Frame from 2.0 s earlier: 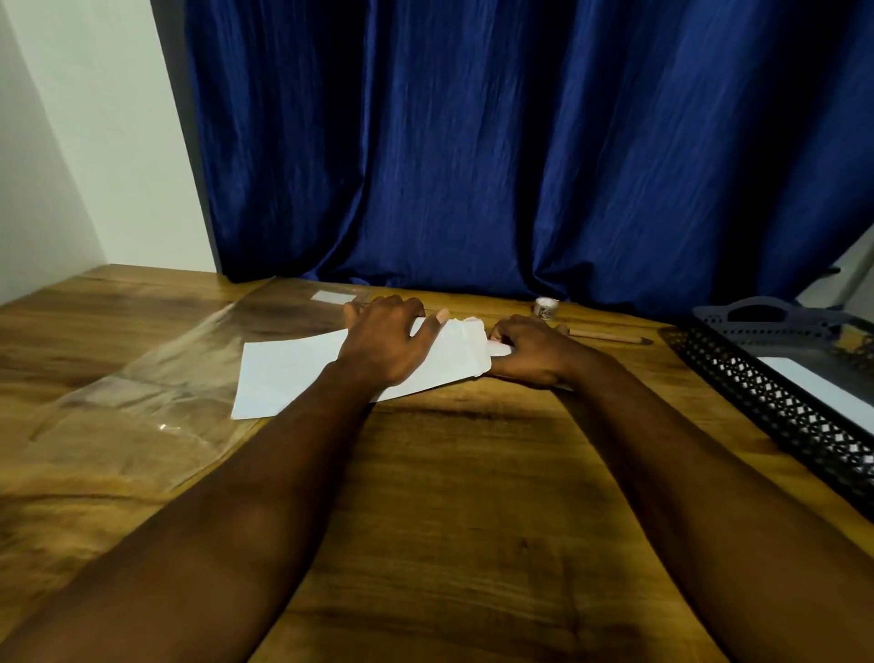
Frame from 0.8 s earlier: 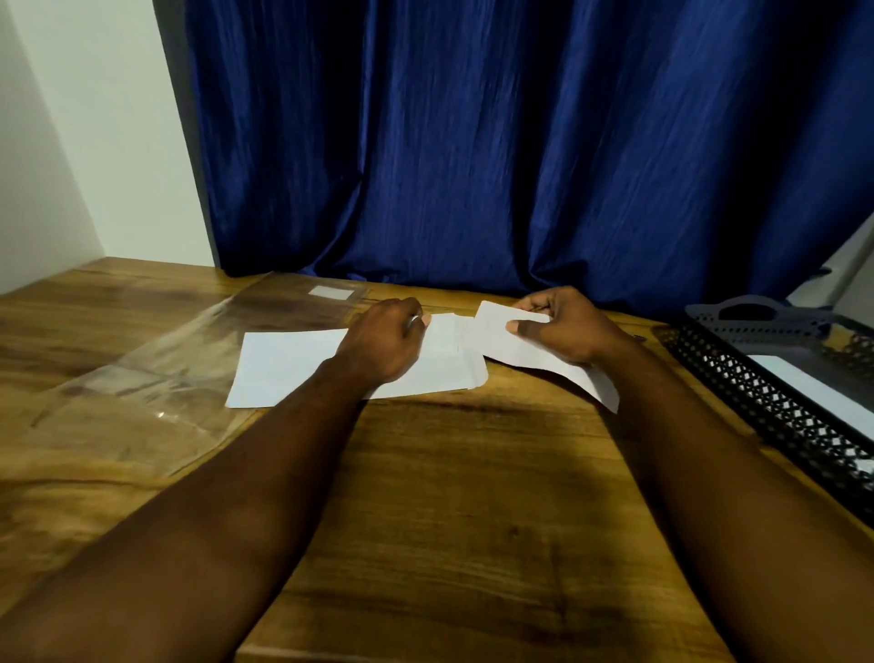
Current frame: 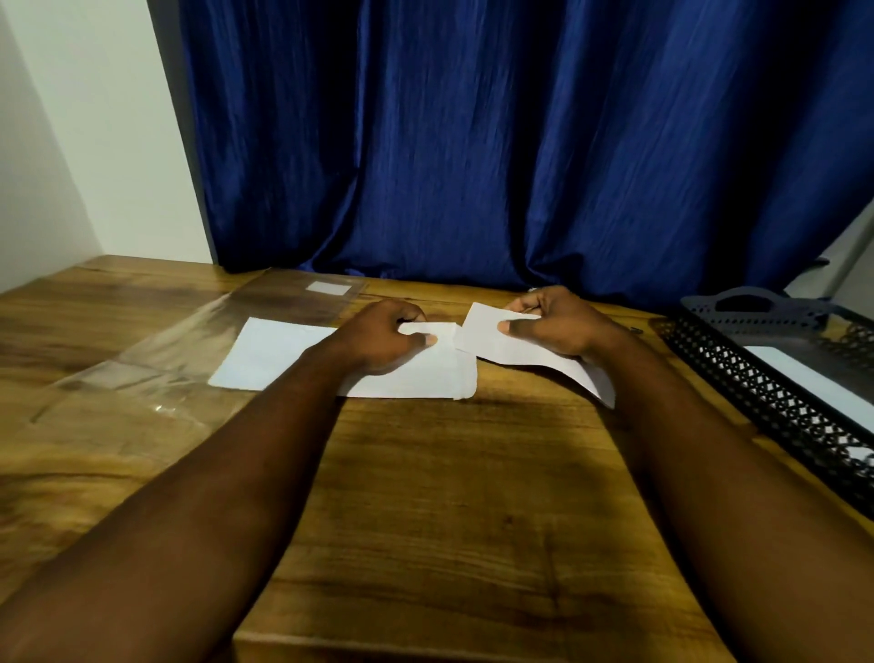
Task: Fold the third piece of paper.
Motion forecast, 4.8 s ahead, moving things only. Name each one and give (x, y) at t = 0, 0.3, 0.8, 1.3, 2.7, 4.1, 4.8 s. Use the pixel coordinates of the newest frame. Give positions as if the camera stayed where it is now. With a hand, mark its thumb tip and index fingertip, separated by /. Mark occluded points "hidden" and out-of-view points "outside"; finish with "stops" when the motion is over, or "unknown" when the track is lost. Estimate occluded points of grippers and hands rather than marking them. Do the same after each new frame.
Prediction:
folded white paper: (539, 350) (536, 346) (541, 330) (529, 360) (494, 364) hidden hidden
left hand: (436, 333)/(426, 341) (433, 330)/(427, 308) (427, 311)/(425, 297) (431, 312)/(429, 300) (430, 305)/(428, 324) (414, 280)/(416, 296) (404, 275)/(408, 293)
right hand: (499, 324)/(501, 315) (497, 317)/(497, 303) (507, 304)/(509, 286) (484, 342)/(483, 324) (474, 333)/(469, 313) (453, 308)/(452, 303) (456, 304)/(448, 308)

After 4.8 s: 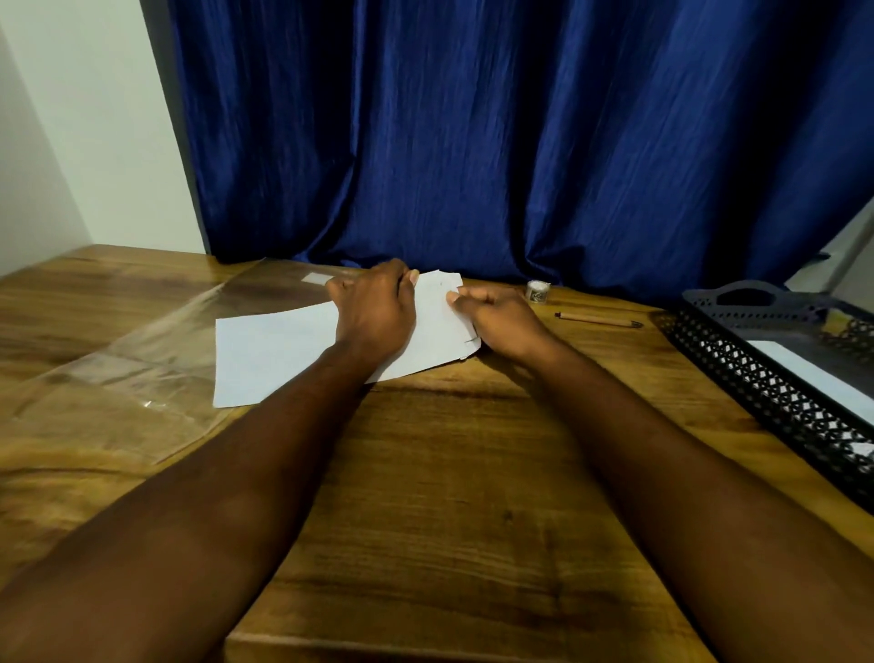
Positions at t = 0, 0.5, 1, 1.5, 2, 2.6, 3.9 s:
white envelope: (344, 344) (347, 344) (350, 345) (362, 358) stops
left hand: (402, 267)/(405, 285) (407, 269)/(412, 286) (414, 273)/(414, 283) (452, 335)/(457, 329) (464, 345)/(453, 337) (448, 339)/(452, 327) (452, 340)/(414, 320)
right hand: (455, 296)/(446, 300) (448, 317)/(455, 306) (461, 302)/(456, 303) (482, 333)/(481, 320) (466, 340)/(486, 336) (469, 330)/(466, 317) (468, 327)/(475, 316)

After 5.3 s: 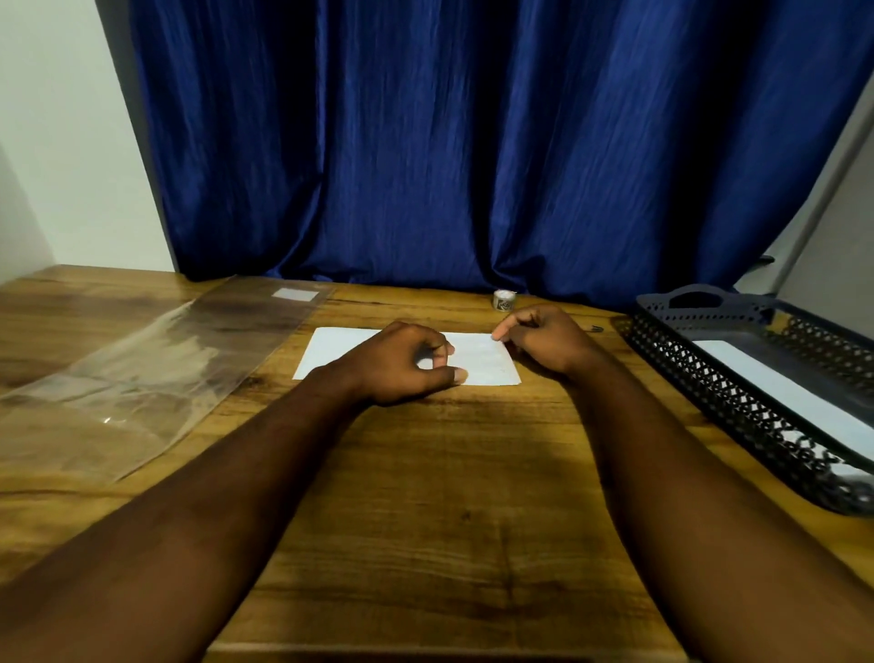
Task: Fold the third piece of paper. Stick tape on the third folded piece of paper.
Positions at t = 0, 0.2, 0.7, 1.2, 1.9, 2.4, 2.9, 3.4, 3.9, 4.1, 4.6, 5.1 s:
small roll of stamp tape: (504, 301) (504, 301) (504, 301) (503, 297) (429, 298) (422, 296) (425, 306) (417, 304) (421, 314) (423, 321) (493, 283) (491, 293)
small printed stamp sticker: hidden hidden hidden hidden hidden hidden hidden hidden (427, 328) (424, 337) (484, 296) (483, 301)
left hand: (464, 372)/(447, 371) (458, 359)/(447, 347) (458, 351)/(441, 339) (455, 336)/(436, 337) (445, 301)/(433, 302) (422, 315)/(415, 293) (418, 322)/(421, 298) (423, 320)/(416, 298) (417, 327)/(416, 310) (432, 336)/(428, 304) (454, 342)/(439, 333) (468, 354)/(437, 336)
right hand: (507, 330)/(492, 337) (499, 353)/(492, 351) (500, 317)/(498, 310) (500, 311)/(514, 307) (432, 321)/(433, 307) (458, 292)/(449, 289) (440, 304)/(435, 291) (449, 300)/(443, 304) (445, 317)/(436, 317) (441, 325)/(432, 324) (494, 288)/(495, 285) (495, 290)/(494, 288)

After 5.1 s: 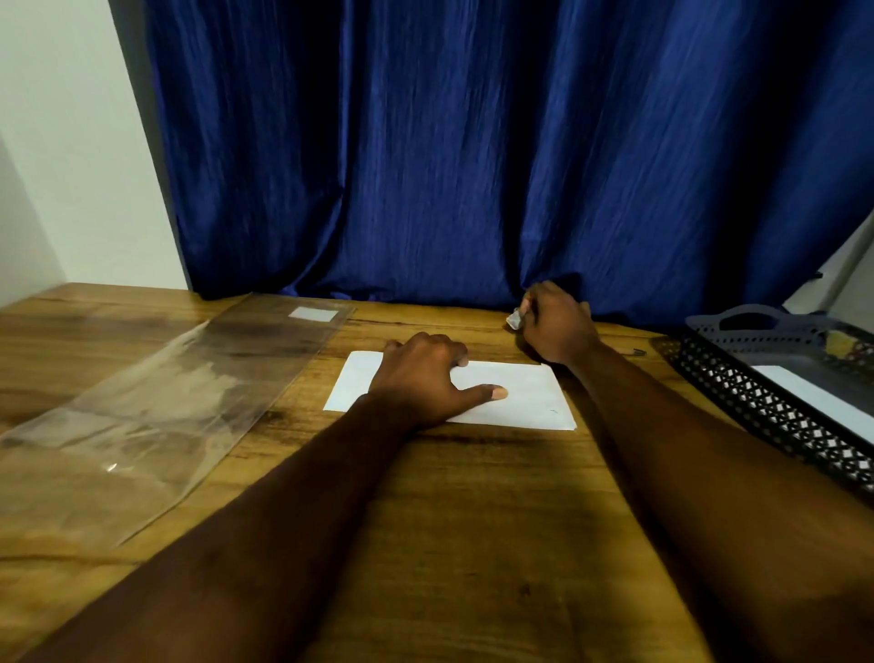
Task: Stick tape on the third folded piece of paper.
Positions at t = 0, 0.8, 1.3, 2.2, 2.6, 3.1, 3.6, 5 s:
white envelope: (449, 391) (409, 378) (401, 373) (399, 375) (395, 386) stops
small printed stamp sticker: (513, 321) (510, 355) (510, 360) (505, 359) (499, 356) (494, 357) (490, 358) (512, 366)
left hand: (505, 384)/(467, 361) (473, 362)/(448, 330) (476, 357)/(447, 328) (482, 354)/(443, 328) (500, 357)/(469, 341) (495, 355)/(461, 346) (499, 367)/(464, 349) (506, 363)/(465, 353)
right hand: (527, 309)/(526, 308) (518, 339)/(515, 343) (516, 346)/(511, 349) (509, 354)/(498, 352) (492, 361)/(502, 360) (505, 340)/(494, 348) (502, 343)/(496, 345) (509, 359)/(502, 357)

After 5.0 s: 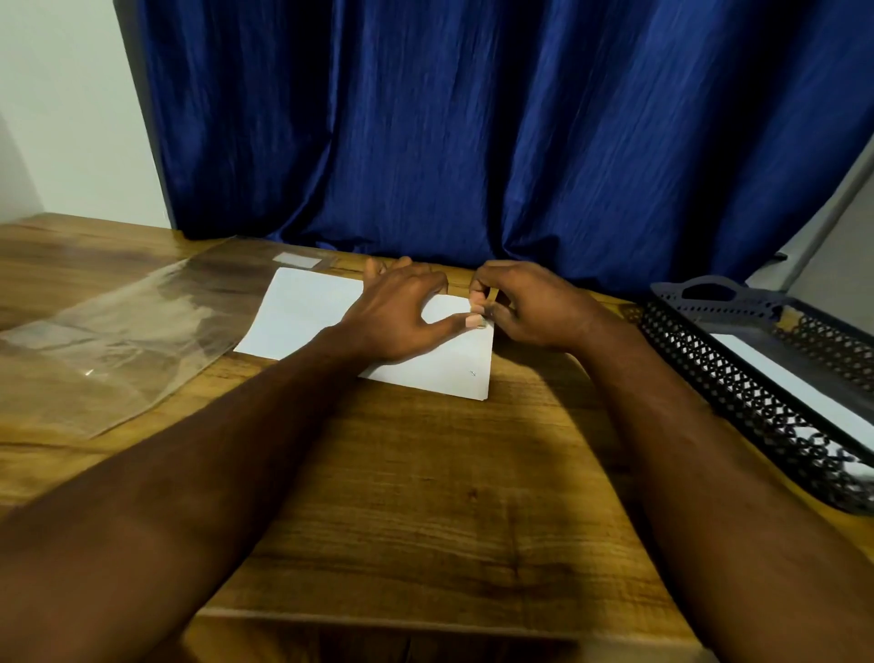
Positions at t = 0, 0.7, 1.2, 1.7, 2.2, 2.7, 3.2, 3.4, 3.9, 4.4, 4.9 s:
white envelope: (371, 329) (369, 326) (372, 325) (367, 326) (356, 337) (353, 334) (353, 336) (352, 335) (425, 267) (410, 262) (461, 302)
small printed stamp sticker: (483, 314) (479, 309) (481, 309) (476, 304) (466, 308) (465, 308) (462, 307) (461, 303) (521, 261) (501, 279) (509, 381)
left hand: (477, 309)/(441, 301) (473, 310)/(439, 294) (477, 315)/(441, 293) (469, 317)/(433, 292) (463, 292)/(453, 302) (462, 287)/(460, 295) (459, 287)/(452, 303) (458, 284)/(455, 299) (439, 266)/(410, 264) (377, 262)/(365, 255) (428, 275)/(421, 281)
right hand: (481, 307)/(475, 305) (472, 291)/(468, 308) (476, 294)/(469, 306) (473, 317)/(467, 308) (461, 325)/(457, 315) (463, 326)/(455, 315) (443, 311)/(458, 326) (440, 310)/(454, 323) (513, 265)/(511, 266) (492, 290)/(482, 281) (486, 293)/(477, 286)

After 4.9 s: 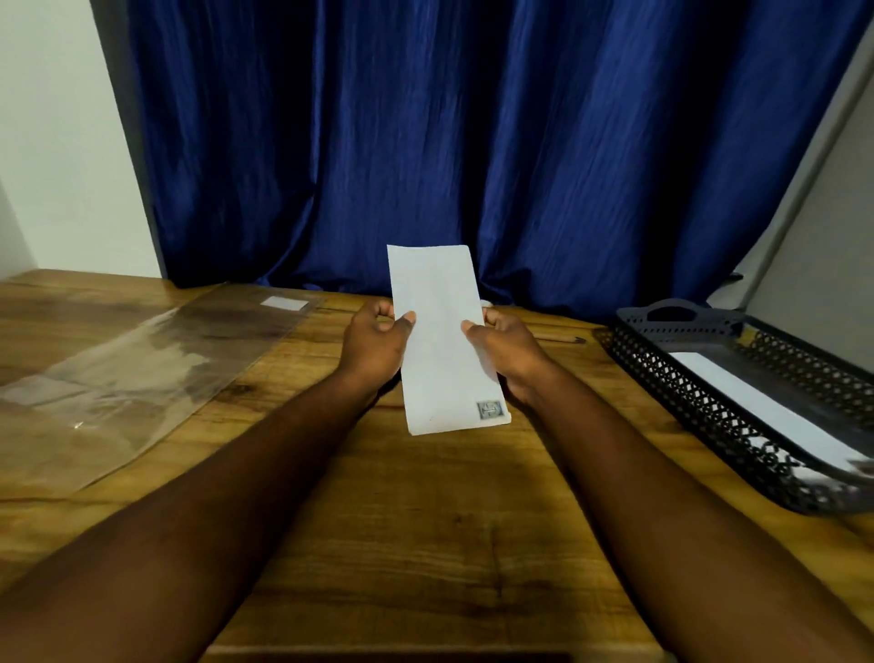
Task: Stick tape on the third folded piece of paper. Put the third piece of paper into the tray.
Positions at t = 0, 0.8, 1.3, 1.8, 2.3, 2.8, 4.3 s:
white envelope: (441, 336) (792, 320) (764, 406) stops
small roll of stamp tape: (485, 305) (485, 305) (485, 305) (491, 307) (497, 309) (535, 322) (524, 329)
small printed stamp sticker: (489, 409) (722, 447) outside outside outside outside hidden
left hand: (410, 313)/(403, 319) (637, 300)/(630, 335) (647, 339)/(629, 359) (510, 305)/(506, 306) (495, 312)/(492, 307) (534, 320)/(526, 318) (312, 367)/(240, 364)
right hand: (464, 326)/(456, 319) (811, 314)/(797, 321) (769, 375)/(778, 365) (565, 339)/(558, 322) (546, 340)/(539, 339) (548, 344)/(541, 344) (403, 370)/(403, 368)

